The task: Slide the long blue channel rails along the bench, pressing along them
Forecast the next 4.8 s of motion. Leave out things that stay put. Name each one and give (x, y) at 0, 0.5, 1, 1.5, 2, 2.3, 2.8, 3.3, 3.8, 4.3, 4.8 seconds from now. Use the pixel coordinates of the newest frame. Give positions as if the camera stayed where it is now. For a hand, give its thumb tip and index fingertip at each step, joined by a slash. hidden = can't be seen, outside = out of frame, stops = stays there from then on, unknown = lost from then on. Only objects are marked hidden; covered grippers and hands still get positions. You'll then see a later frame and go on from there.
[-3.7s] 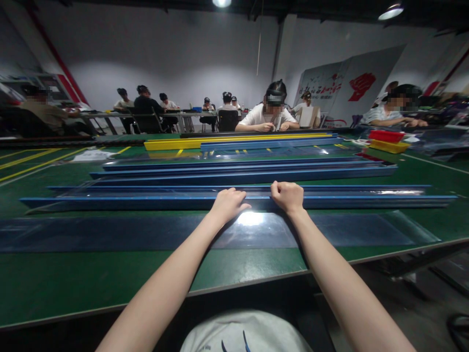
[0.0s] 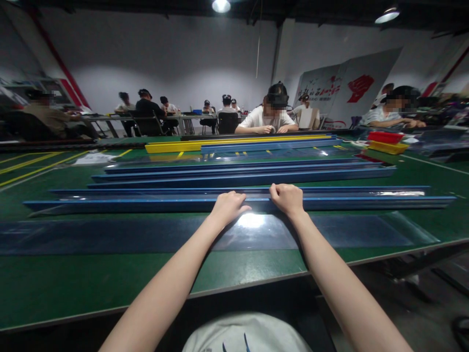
long blue channel rail: (240, 200) (244, 199) (246, 199) (245, 200) (250, 200) (256, 200) (258, 200) (258, 200) (259, 200) (268, 199) (267, 199)
left hand: (250, 209)/(244, 202) (248, 206)/(240, 200) (250, 206)/(239, 201) (245, 208)/(239, 201) (241, 207)/(234, 203) (240, 207)/(233, 204) (240, 208)/(233, 204) (241, 207)/(234, 204) (242, 207)/(234, 202) (239, 210)/(235, 203) (238, 209)/(237, 204)
right hand: (273, 186)/(274, 194) (263, 191)/(269, 201) (257, 201)/(269, 202) (254, 205)/(261, 203) (256, 203)/(262, 203) (263, 203)/(269, 203) (260, 202)/(271, 202) (255, 202)/(264, 202) (257, 202)/(266, 203) (265, 201)/(277, 202) (265, 201)/(277, 202)

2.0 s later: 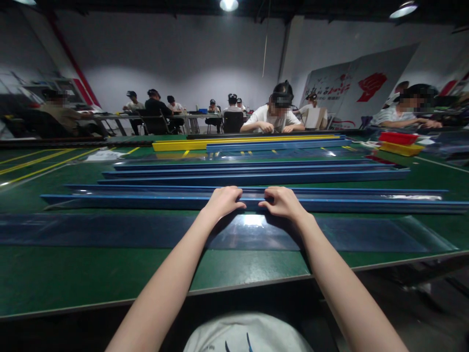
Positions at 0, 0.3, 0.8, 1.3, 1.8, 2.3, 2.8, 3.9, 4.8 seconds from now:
long blue channel rail: (255, 199) (261, 199) (263, 199) (262, 200) (264, 200) (273, 199) stops
right hand: (260, 203)/(267, 203) (268, 202)/(274, 203) (265, 202)/(276, 202) (259, 202)/(269, 202) (262, 201)/(271, 203) (270, 201)/(282, 202) (270, 201)/(282, 203) (267, 200)/(277, 203) (261, 202)/(262, 199)

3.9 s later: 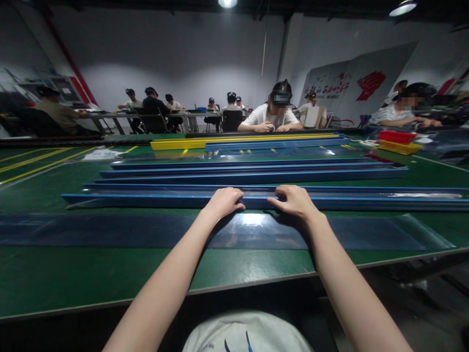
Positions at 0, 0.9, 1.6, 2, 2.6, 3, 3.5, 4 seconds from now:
right hand: (268, 199)/(278, 201) (262, 200)/(262, 198) (262, 200)/(262, 197) (262, 199)/(261, 196) (262, 200)/(261, 196) (262, 200)/(261, 196) (263, 200)/(262, 197) (261, 201)/(265, 202)

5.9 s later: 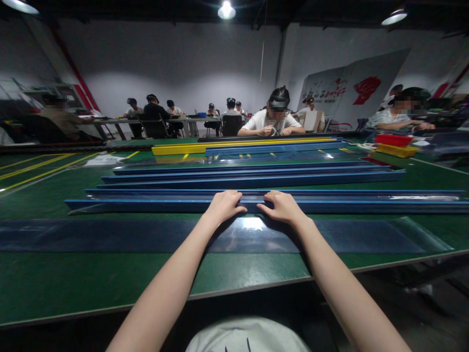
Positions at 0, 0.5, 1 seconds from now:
right hand: (259, 205)/(265, 207) (261, 205)/(267, 208) (270, 204)/(275, 205)

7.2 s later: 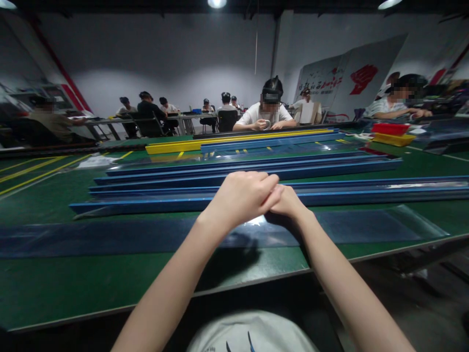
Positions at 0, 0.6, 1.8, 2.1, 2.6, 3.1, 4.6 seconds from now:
left hand: (282, 192)/(270, 194) (238, 205)/(235, 200) (243, 206)/(239, 200) stops

